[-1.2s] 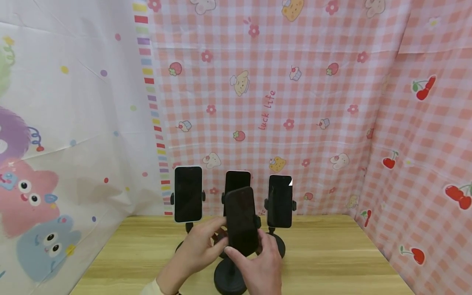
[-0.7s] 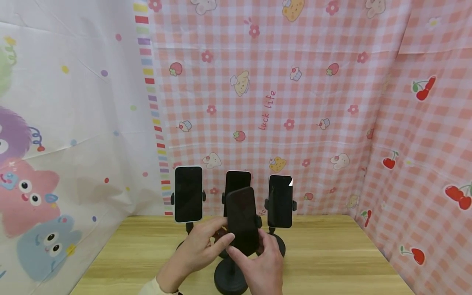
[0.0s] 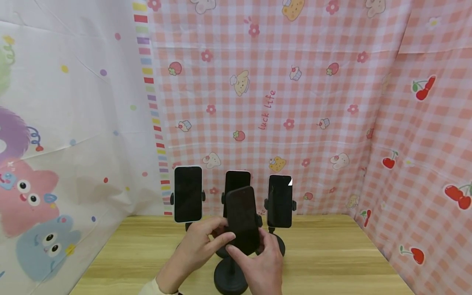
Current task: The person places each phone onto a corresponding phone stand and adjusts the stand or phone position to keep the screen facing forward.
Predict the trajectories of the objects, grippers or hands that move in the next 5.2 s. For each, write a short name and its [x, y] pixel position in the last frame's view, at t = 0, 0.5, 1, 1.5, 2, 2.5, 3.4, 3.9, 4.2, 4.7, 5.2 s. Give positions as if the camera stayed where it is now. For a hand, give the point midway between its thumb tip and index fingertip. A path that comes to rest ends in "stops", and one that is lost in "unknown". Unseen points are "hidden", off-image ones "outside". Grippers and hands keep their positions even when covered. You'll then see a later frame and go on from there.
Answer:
black smartphone: [243, 220] [243, 221] [243, 220] [243, 220] [242, 220] [240, 222] [232, 223] [230, 224] [228, 223] [227, 222] hidden
left hand: [233, 228] [231, 229] [233, 224] [233, 220] [232, 223] [231, 225] [223, 222] [221, 222] [218, 221] [217, 221] unknown
right hand: [242, 230] [242, 230] [241, 229] [242, 229] [245, 228] [253, 211] [242, 215] [240, 216] stops

